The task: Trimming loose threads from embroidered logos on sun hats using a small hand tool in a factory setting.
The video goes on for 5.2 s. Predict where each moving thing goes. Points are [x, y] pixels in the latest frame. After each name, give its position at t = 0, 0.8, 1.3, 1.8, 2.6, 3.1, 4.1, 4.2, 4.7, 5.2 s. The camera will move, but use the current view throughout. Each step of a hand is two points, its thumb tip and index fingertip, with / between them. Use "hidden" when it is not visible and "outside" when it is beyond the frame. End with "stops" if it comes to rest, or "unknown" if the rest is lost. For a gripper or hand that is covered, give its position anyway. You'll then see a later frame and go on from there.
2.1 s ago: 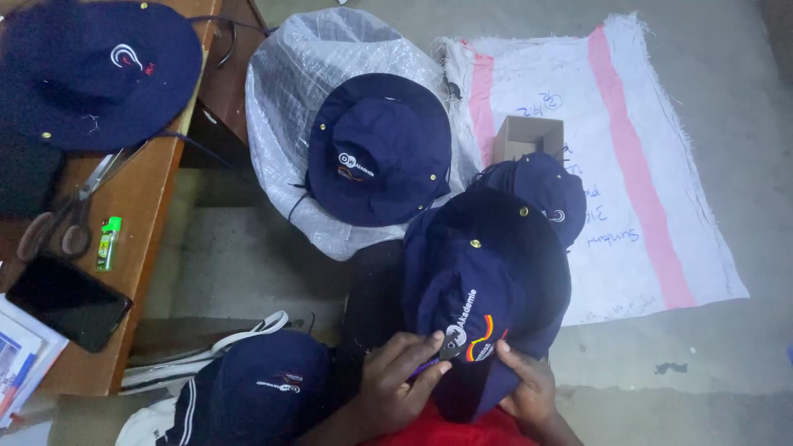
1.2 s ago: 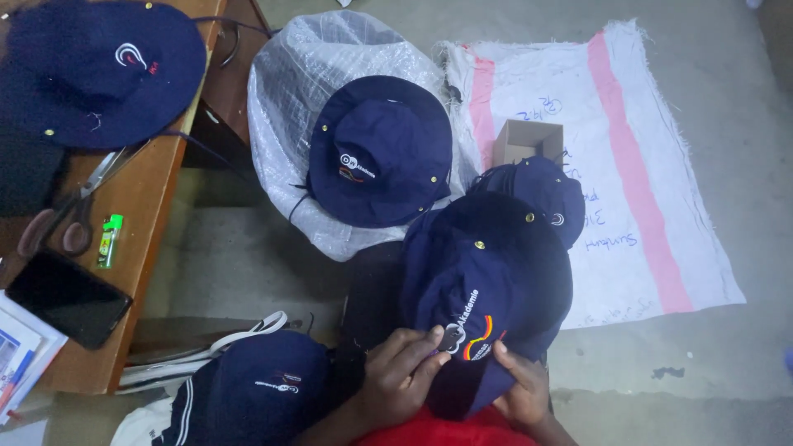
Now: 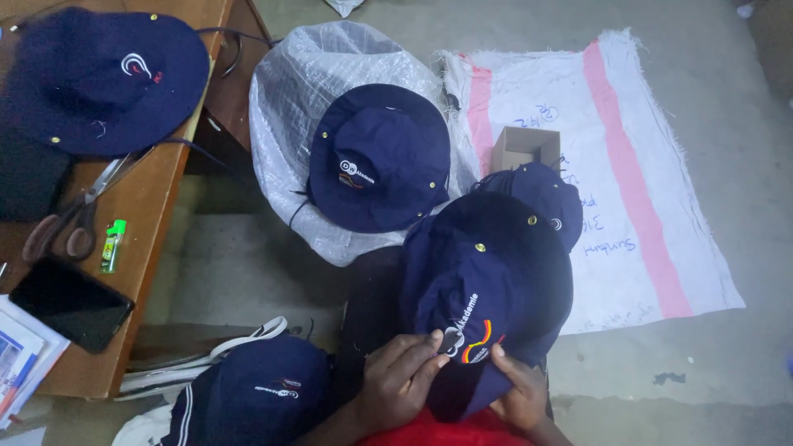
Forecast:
navy embroidered sun hat: [486, 301] [463, 315] [465, 310] [464, 298] [459, 282] [457, 305] [470, 309] [469, 309] [466, 312] [468, 301]
purple thread snips: [436, 349] [408, 335] [390, 326] [382, 290] [367, 303] [415, 327] [430, 342] [433, 343] [435, 342] [411, 326]
left hand: [445, 355]/[440, 339] outside [397, 312]/[385, 273] [401, 278]/[410, 250] [385, 294]/[397, 301] [424, 327]/[418, 296] [440, 345]/[438, 321] [442, 350]/[439, 323] [439, 349]/[445, 323] [417, 341]/[445, 327]
right hand: [497, 354]/[485, 341] [478, 374]/[467, 332] [505, 340]/[484, 324] [497, 336]/[481, 325] [477, 340]/[463, 285] [469, 278]/[453, 254] [491, 326]/[473, 325] [489, 326]/[468, 319] [482, 341]/[474, 333] [487, 329]/[481, 308]

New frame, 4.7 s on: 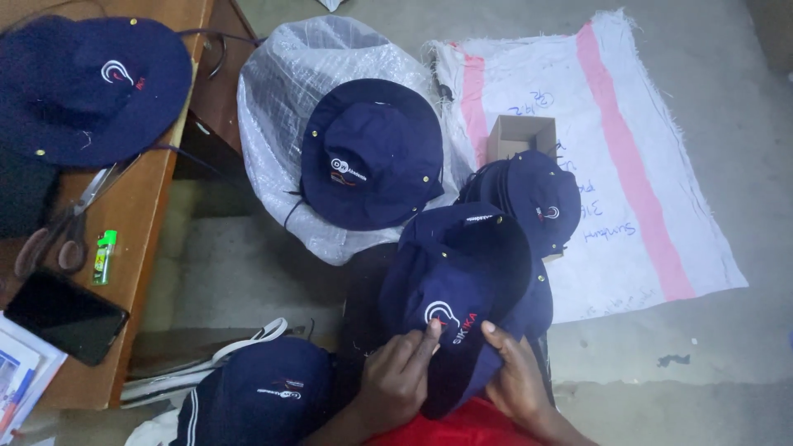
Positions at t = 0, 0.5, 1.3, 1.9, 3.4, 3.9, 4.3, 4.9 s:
purple thread snips: [428, 342] [403, 326] [405, 326] [410, 325] [411, 318] [409, 318] [413, 335] [414, 335]
left hand: [432, 348]/[437, 322] [409, 341]/[436, 327] [424, 334]/[440, 320] [431, 329]/[439, 318] [424, 326]/[444, 321] [427, 326]/[441, 323] [434, 344]/[441, 325] [431, 336]/[436, 320]
right hand: [478, 338]/[469, 330] [480, 326]/[476, 305] [485, 318]/[475, 298] [485, 318]/[477, 303] [465, 322]/[461, 306] [462, 326]/[458, 315] [487, 328]/[482, 311] [493, 313]/[483, 305]

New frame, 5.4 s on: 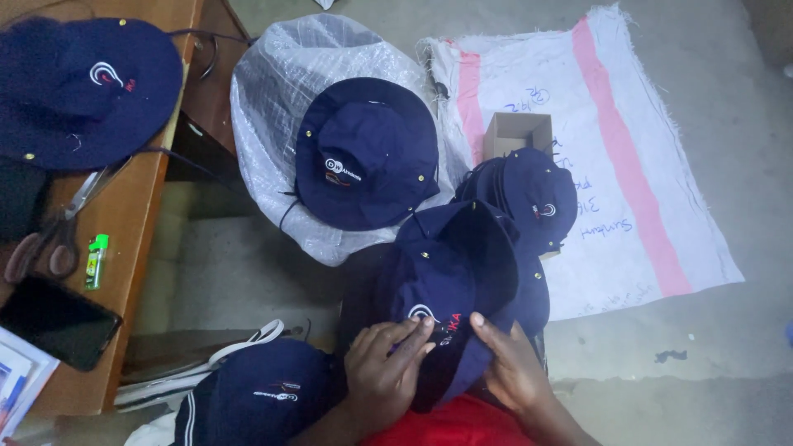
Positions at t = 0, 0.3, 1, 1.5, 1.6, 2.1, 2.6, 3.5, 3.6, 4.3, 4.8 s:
navy embroidered sun hat: [451, 304] [450, 303] [451, 303] [454, 314] [466, 306] [461, 283] [489, 266] [459, 295] [459, 294] [466, 299] [484, 304]
purple thread snips: [418, 339] [415, 346] [413, 341] [398, 330] [365, 333] [412, 319] [435, 310] [432, 375] [427, 370] [473, 343] [494, 376]
left hand: [429, 339]/[432, 321] [429, 342]/[430, 328] [420, 341]/[427, 325] [408, 333]/[411, 308] [387, 349]/[379, 284] [428, 315]/[440, 312] [442, 307]/[457, 295] [433, 378]/[435, 382] [444, 390]/[437, 389] [472, 323]/[476, 302] [484, 344]/[498, 326]
right hand: [472, 314]/[455, 299] [473, 316]/[456, 293] [476, 312]/[458, 313] [467, 334]/[465, 294] [481, 333]/[484, 289] [484, 327]/[497, 325] [480, 347]/[472, 337] [531, 327]/[526, 302] [525, 310]/[535, 301] [543, 329]/[538, 338] [549, 358]/[542, 362]

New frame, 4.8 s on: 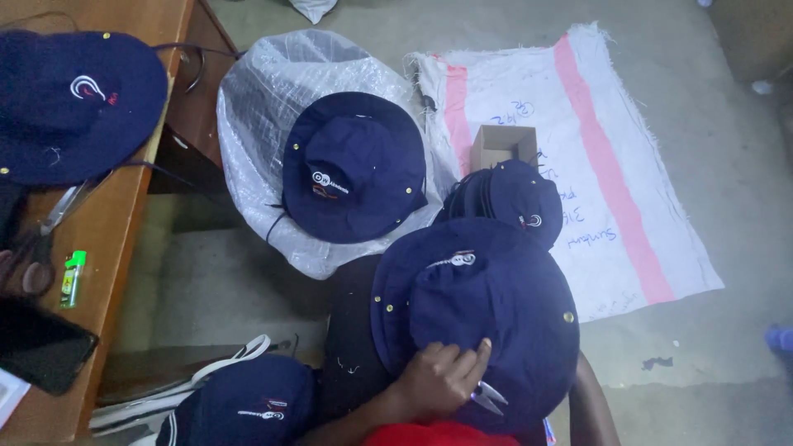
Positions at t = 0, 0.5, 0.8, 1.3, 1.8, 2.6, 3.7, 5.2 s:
navy embroidered sun hat: [473, 322] [502, 324] stops
navy embroidered sun hat: [354, 166] [354, 166] [354, 167] [437, 310] [454, 329] [438, 325] [417, 316] [435, 316]
purple thread snips: [484, 395] [399, 240] [362, 174] [396, 302] [381, 292] [419, 352] [417, 354] [411, 346]
left hand: [475, 363]/[488, 344] [378, 225]/[381, 208] [346, 173]/[351, 178] [398, 283]/[386, 304] [391, 278]/[399, 275] [422, 360]/[420, 335] [426, 359]/[411, 334] [416, 353]/[409, 330]
right hand: [540, 373]/[533, 377] [575, 319]/[572, 321] [483, 330]/[488, 356] [465, 392]/[440, 328] [497, 356]/[471, 320] [492, 322]/[447, 310] [434, 380]/[423, 332] [441, 386]/[429, 335]

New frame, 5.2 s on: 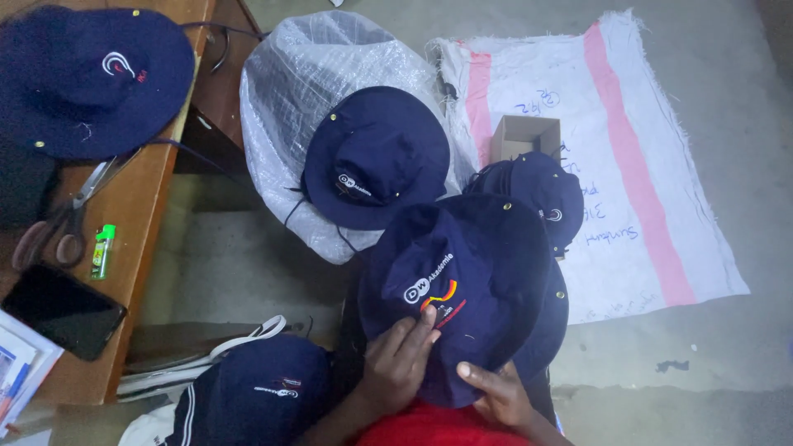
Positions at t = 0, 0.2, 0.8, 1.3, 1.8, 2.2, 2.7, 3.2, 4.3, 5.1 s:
navy embroidered sun hat: [456, 297] [455, 306] [459, 296] [462, 300] [465, 307] [464, 310] stops
purple thread snips: [430, 326] [422, 326] [423, 325] [414, 336] [412, 334] [416, 336] [405, 332] stops
left hand: [435, 333]/[429, 310] [420, 333]/[416, 311] [426, 333]/[429, 306] [415, 339]/[423, 324] [420, 337]/[428, 323] [416, 333]/[428, 326] [414, 330]/[423, 320] stops
right hand: [458, 368]/[447, 318] [488, 349]/[476, 314] [471, 349]/[455, 320] [491, 323]/[471, 320] [493, 323]/[482, 315] [490, 322]/[472, 317] [491, 324]/[471, 320] [490, 324]/[460, 321] [492, 331]/[473, 326] [493, 332]/[481, 326]

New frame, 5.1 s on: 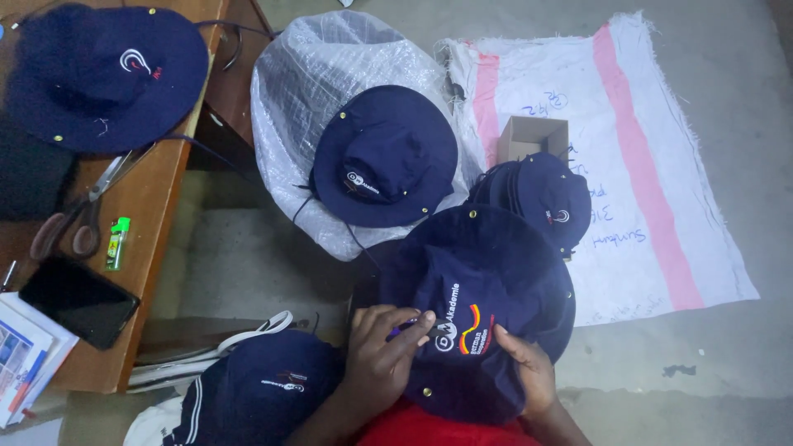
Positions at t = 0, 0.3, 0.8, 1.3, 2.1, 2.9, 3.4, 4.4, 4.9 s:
purple thread snips: [410, 327] [419, 331] [408, 327] [422, 337] [421, 335] [425, 337] stops
right hand: [497, 331]/[486, 324] [491, 341]/[480, 332] [490, 347]/[486, 329] [503, 326]/[476, 320] [500, 326]/[477, 321] [497, 330]/[474, 323] [494, 327]/[463, 323] [496, 329]/[474, 326] [506, 327]/[490, 320]

